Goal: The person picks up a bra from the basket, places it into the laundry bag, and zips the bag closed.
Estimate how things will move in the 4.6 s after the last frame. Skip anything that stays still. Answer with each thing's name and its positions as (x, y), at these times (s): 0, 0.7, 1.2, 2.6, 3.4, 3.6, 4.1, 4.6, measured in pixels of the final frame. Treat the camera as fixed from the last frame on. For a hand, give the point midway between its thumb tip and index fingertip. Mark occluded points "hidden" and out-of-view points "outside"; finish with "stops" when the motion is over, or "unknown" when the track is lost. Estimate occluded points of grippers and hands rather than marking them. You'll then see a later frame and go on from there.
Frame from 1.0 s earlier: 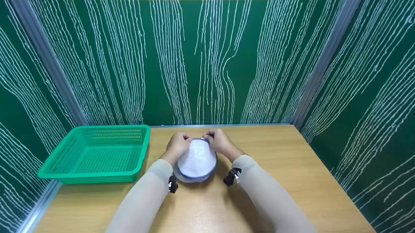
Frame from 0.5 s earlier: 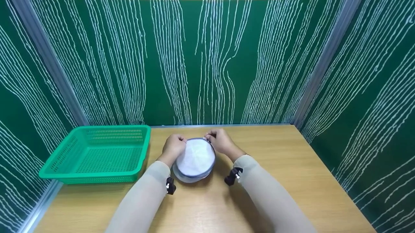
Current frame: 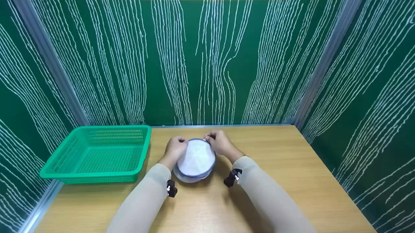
left hand: (196, 141) (208, 138) (204, 139) (199, 135) (203, 136) (200, 136) (193, 138) (194, 137)

